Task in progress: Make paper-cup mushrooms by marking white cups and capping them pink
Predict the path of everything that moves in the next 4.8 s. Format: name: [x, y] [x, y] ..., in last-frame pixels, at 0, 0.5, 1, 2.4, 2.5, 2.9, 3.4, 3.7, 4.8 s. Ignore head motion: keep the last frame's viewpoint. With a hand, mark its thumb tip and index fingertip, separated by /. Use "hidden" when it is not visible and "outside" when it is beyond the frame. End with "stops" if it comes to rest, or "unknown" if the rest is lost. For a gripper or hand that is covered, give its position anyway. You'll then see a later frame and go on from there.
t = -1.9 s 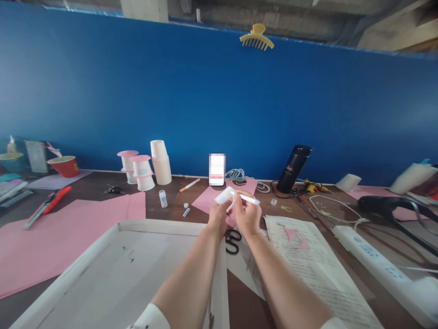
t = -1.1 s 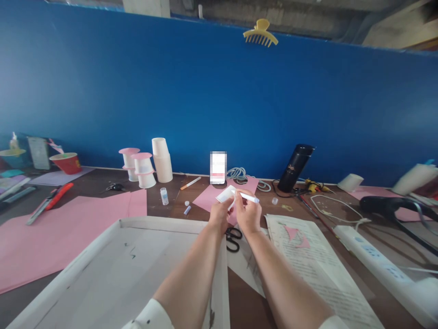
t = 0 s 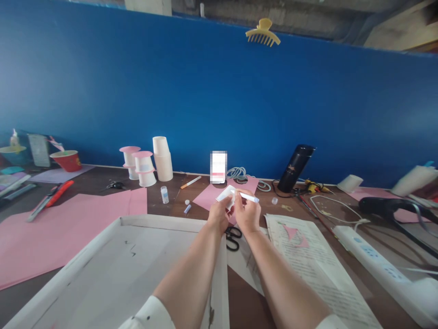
left hand: [232, 195]/[230, 193] [230, 195]/[228, 193] [229, 194]/[227, 193] [231, 192]/[231, 190] [232, 193]/[233, 191] [238, 195]/[237, 191] [241, 197]/[237, 192] [233, 193]/[230, 193] [230, 193]/[228, 193]
right hand: [237, 193]/[236, 191] [237, 193]/[236, 191] [237, 193]/[236, 191] [245, 189]/[246, 187] [246, 189]/[245, 186] [244, 189]/[244, 185] [244, 189]/[243, 186] [251, 190]/[251, 185] [241, 192]/[238, 189]

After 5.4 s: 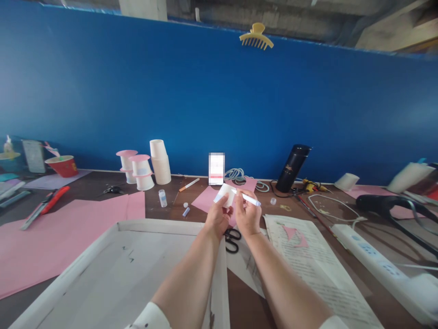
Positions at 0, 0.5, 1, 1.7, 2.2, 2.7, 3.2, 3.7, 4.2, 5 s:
left hand: [228, 194]/[227, 194] [228, 194]/[227, 194] [228, 195]/[227, 194] [227, 194]/[228, 193] [226, 195]/[228, 194] [226, 194]/[227, 194] [225, 194]/[227, 195] [224, 194]/[224, 194] [229, 194]/[232, 196] [239, 197]/[235, 195]

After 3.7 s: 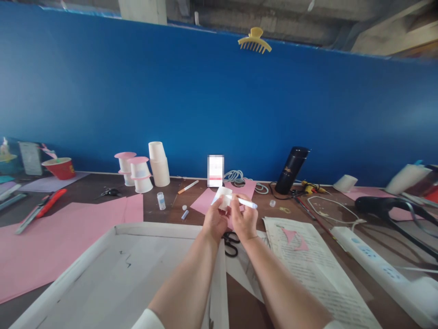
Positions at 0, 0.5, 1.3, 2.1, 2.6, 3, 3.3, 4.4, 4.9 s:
left hand: [224, 197]/[223, 196] [228, 197]/[231, 198] [238, 199]/[235, 197] [230, 197]/[227, 197] stops
right hand: [236, 197]/[233, 195] [242, 192]/[239, 192] [244, 192]/[243, 189] [238, 196]/[236, 192] stops

